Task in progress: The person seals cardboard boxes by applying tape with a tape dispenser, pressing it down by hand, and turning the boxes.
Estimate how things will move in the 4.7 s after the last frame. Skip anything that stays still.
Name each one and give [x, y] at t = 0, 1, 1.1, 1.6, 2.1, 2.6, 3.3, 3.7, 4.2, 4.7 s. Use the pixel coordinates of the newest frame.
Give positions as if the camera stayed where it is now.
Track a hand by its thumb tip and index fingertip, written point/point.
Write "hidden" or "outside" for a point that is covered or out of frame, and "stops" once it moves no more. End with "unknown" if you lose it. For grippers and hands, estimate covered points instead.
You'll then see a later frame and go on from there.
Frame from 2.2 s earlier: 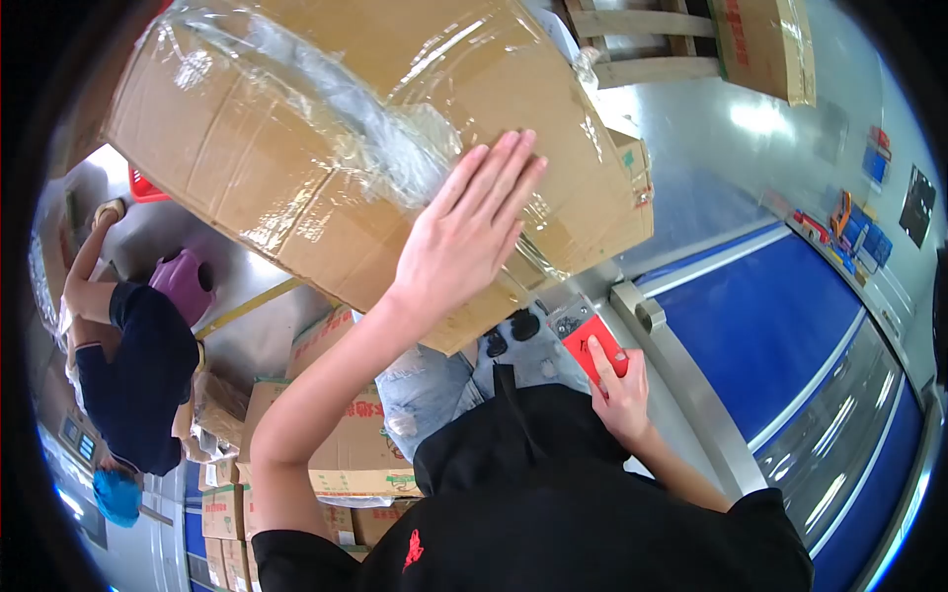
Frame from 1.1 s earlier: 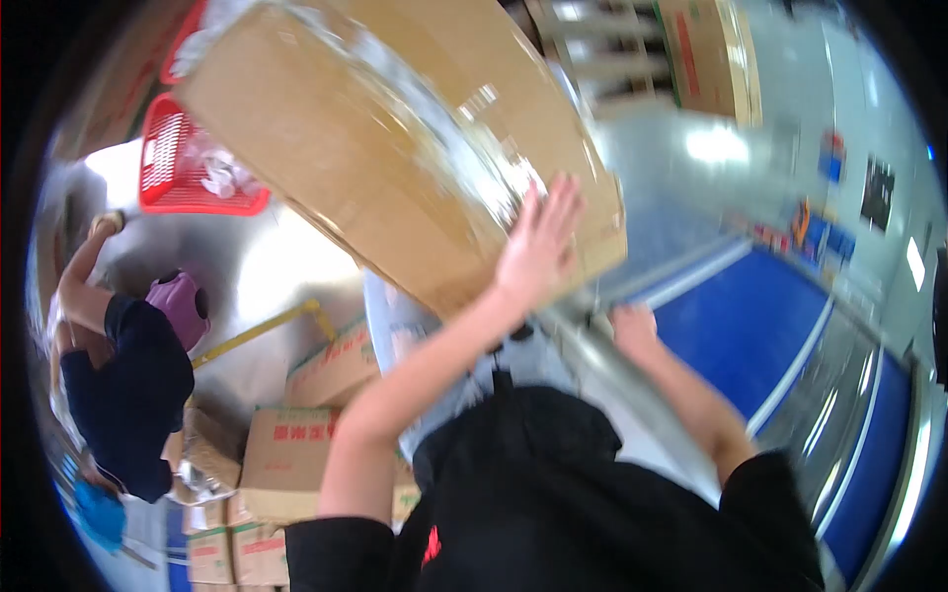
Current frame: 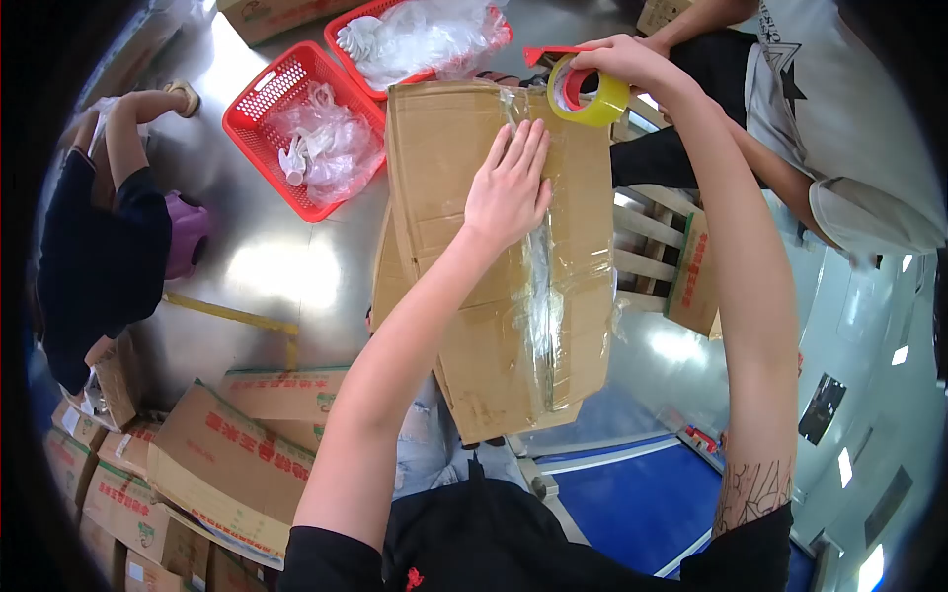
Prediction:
red tape dispenser with yellow tape roll: [584, 86] [570, 82] [571, 76] [591, 94] [547, 66] [542, 64] [553, 52] [580, 89] [601, 131] [608, 80]
left hand: [549, 183]/[545, 133] [552, 168]/[547, 135] [556, 156]/[549, 123] [548, 150]/[542, 112] stops
right hand: [572, 62]/[572, 60] [550, 60]/[564, 61] [551, 53]/[566, 57] [570, 64]/[581, 69] [532, 51]/[542, 55] [522, 53]/[535, 55] [534, 41]/[547, 49] [558, 63]/[578, 73] [588, 103]/[586, 87] [590, 59]/[596, 62]

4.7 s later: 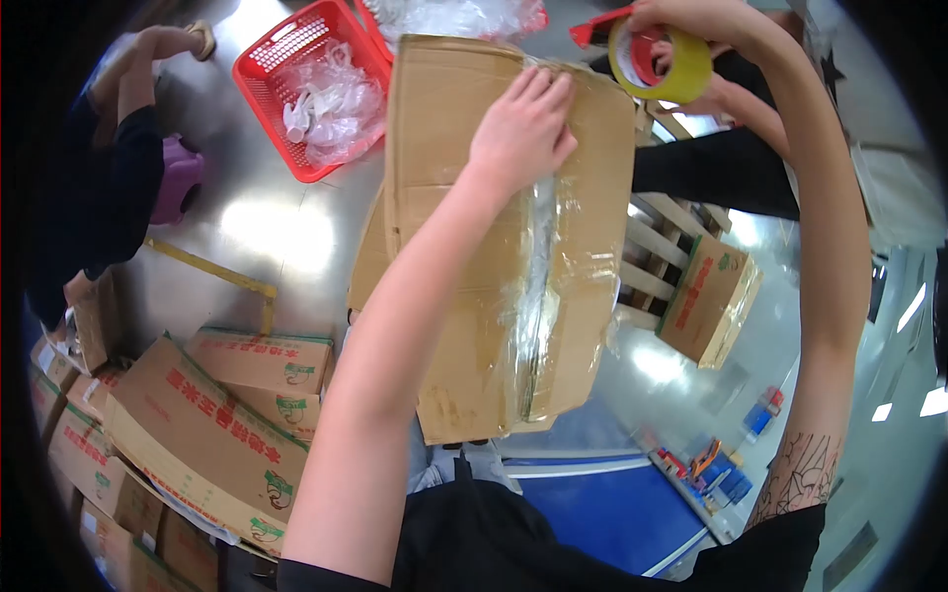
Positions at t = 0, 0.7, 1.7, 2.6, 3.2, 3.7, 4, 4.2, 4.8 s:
red tape dispenser with yellow tape roll: [653, 56] outside [590, 24] [598, 62] [627, 213] [598, 354] [563, 439] [553, 466] [555, 482]
left hand: [563, 125]/[565, 86] [559, 120]/[559, 78] [558, 121]/[560, 77] [564, 127]/[561, 95] [577, 129]/[567, 58] [587, 110]/[586, 75] [591, 150]/[595, 100] [592, 241]/[608, 194] [568, 401]/[581, 360]
right hand: [638, 28]/[642, 36] outside outside/[581, 8] [588, 37]/[577, 32] [625, 231]/[643, 181] [585, 394]/[610, 345] [551, 474]/[572, 436] [543, 497]/[561, 463] [548, 512]/[559, 482]

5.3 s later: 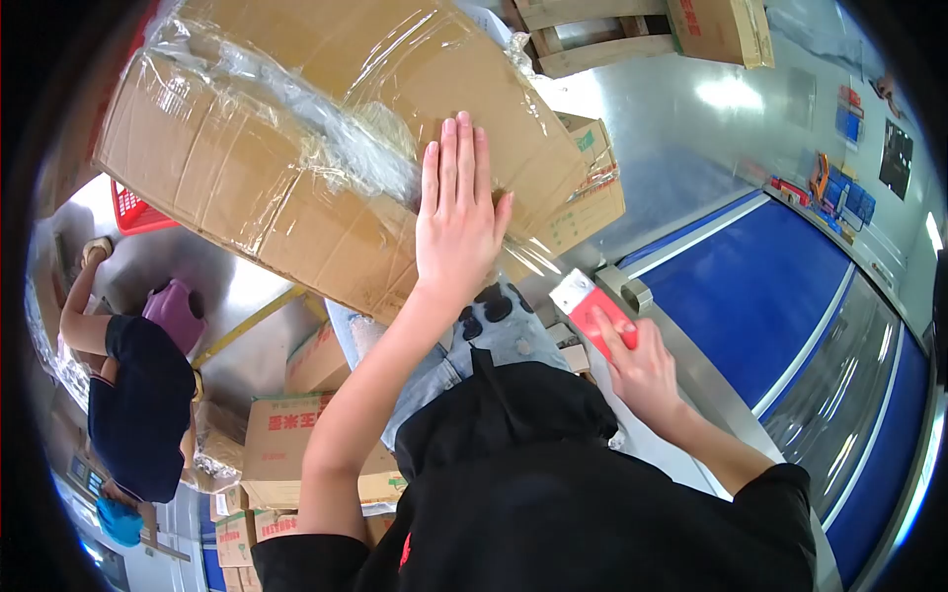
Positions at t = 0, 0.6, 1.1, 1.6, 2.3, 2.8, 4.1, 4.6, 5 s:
red tape dispenser with yellow tape roll: [595, 314] [544, 253] [666, 270] hidden hidden hidden hidden hidden [108, 94]
left hand: [513, 199]/[480, 136] [519, 239]/[532, 185] [536, 265]/[558, 221] [171, 144]/[132, 119] unknown
right hand: [612, 356]/[597, 314] [564, 302]/[557, 278] [663, 260]/[654, 212] unknown

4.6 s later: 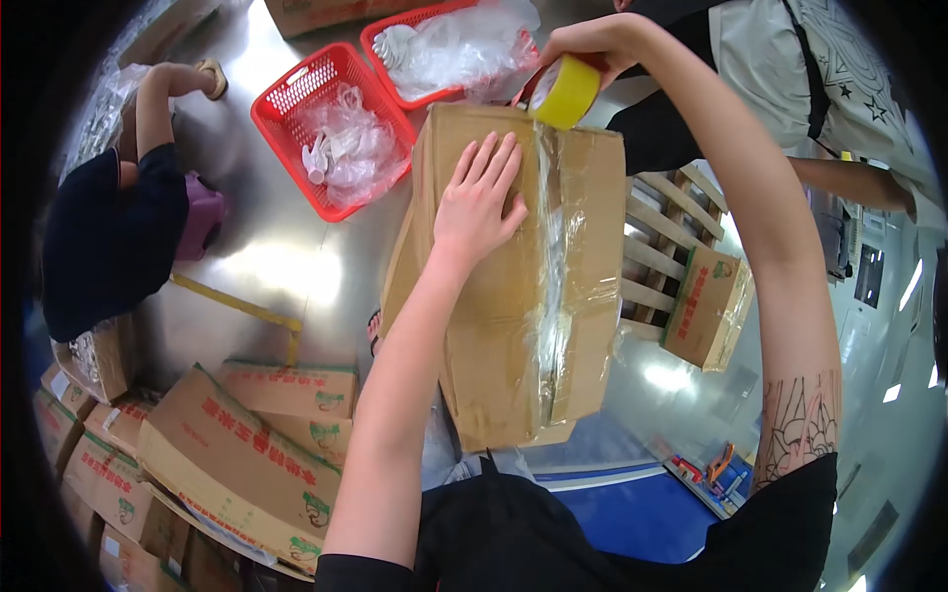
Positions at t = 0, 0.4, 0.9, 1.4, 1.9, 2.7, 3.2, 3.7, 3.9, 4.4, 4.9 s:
red tape dispenser with yellow tape roll: [560, 89] [559, 163] [585, 368] [572, 457] [560, 479] [540, 459] [549, 452] [544, 454] [578, 461] [663, 308] [677, 281]
left hand: [517, 195]/[517, 145] [508, 193]/[514, 146] [524, 180]/[543, 146] [566, 168]/[568, 135] [570, 279]/[572, 237] [549, 419]/[566, 385] [546, 427]/[565, 392] [543, 421]/[565, 399] [543, 425]/[569, 405] [511, 319]/[529, 282] [499, 311]/[519, 274]
right hand: [540, 66]/[553, 80] [546, 131]/[560, 129] [570, 396]/[594, 358] [558, 485]/[580, 452] [547, 505]/[566, 476] [541, 487]/[548, 454] [546, 466]/[556, 449] [543, 466]/[552, 452] [587, 451]/[590, 441] [679, 293]/[668, 295] [682, 261]/[676, 268]

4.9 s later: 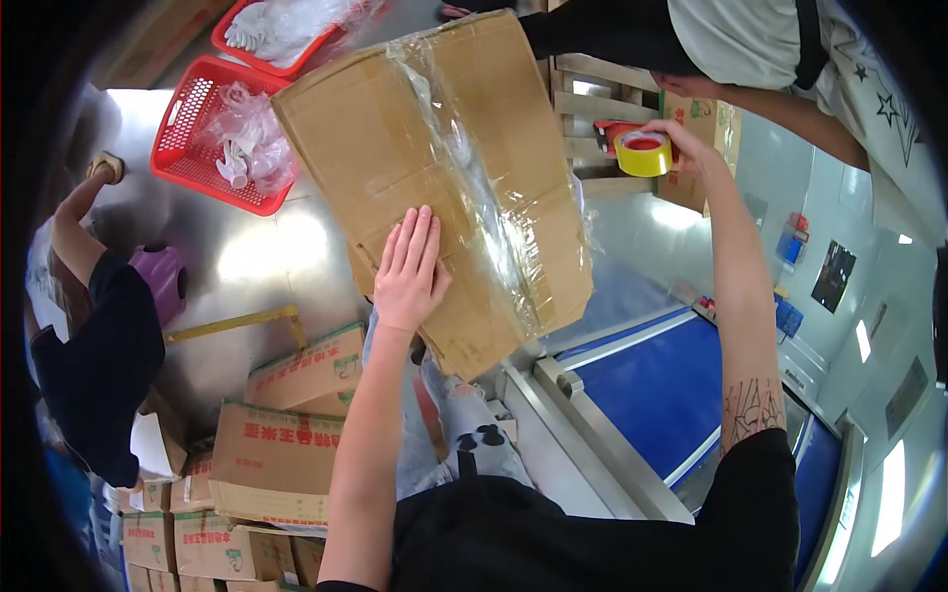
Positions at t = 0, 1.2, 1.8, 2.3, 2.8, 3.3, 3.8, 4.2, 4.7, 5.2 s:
red tape dispenser with yellow tape roll: [640, 149] [615, 198] [475, 302] [356, 372] [334, 356] [389, 415] [484, 406] [496, 412] [503, 417] [507, 406]
large taped cardboard box: [452, 185] [452, 185] [452, 185] [452, 185] [452, 185] [452, 185] [445, 221] [507, 270] [517, 277] [526, 284]
left hand: [432, 260]/[435, 217] [434, 260]/[438, 217] [367, 286]/[370, 253] [305, 387]/[330, 385] [305, 362]/[322, 359] [355, 324]/[329, 306] [403, 304]/[385, 288] [499, 346]/[526, 326] unknown
right hand: [639, 126]/[635, 134] [619, 172]/[605, 178] [484, 300]/[506, 268] [334, 389]/[384, 350] [319, 348]/[339, 324] [377, 396]/[370, 400] [495, 399]/[484, 387] [509, 409]/[500, 399] [514, 418]/[508, 408] [519, 405]/[514, 395]

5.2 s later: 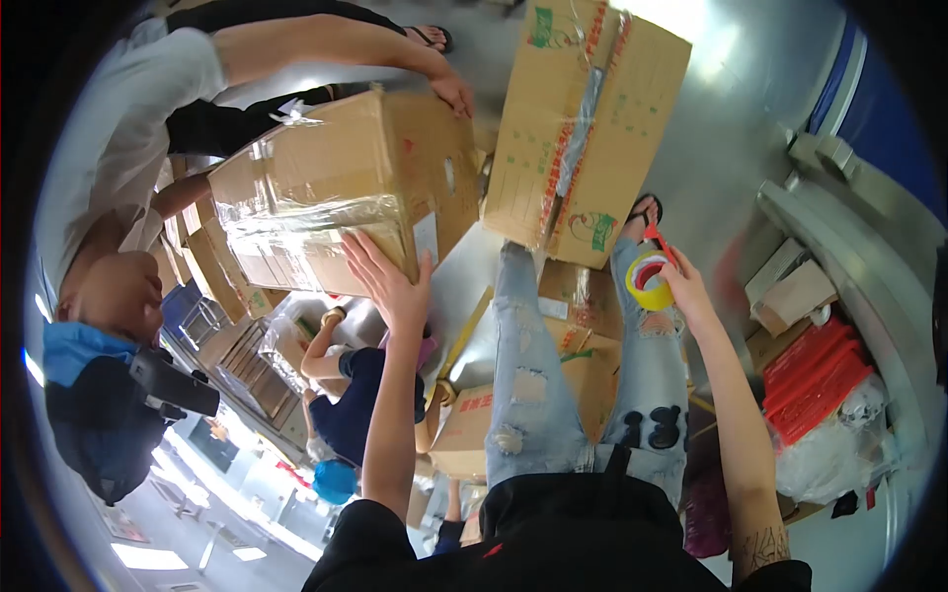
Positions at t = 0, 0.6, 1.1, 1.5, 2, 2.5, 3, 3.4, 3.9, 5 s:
red tape dispenser with yellow tape roll: [653, 275] [624, 329] [447, 71] [323, 170] [364, 120] [370, 106] [375, 91] [330, 72] hidden [831, 415]
large taped cardboard box: [350, 192] [321, 287] [347, 175] [330, 201] [338, 213] [355, 208] [360, 208] [358, 205] [332, 224] [332, 224]
left hand: [428, 253]/[356, 231] [265, 403]/[243, 392] [202, 344]/[204, 344] [210, 337]/[211, 340] [209, 332]/[209, 334] [173, 291]/[182, 276] [186, 267]/[198, 247] [190, 268]/[204, 255] [380, 430]/[376, 416] [781, 443]/[770, 429]
right hand: [664, 264]/[670, 247] [618, 324]/[598, 272] [427, 108]/[465, 31] [315, 187]/[344, 151] [355, 156]/[399, 123] [355, 144]/[408, 100] [364, 142]/[417, 94] [320, 90]/[334, 24] unknown

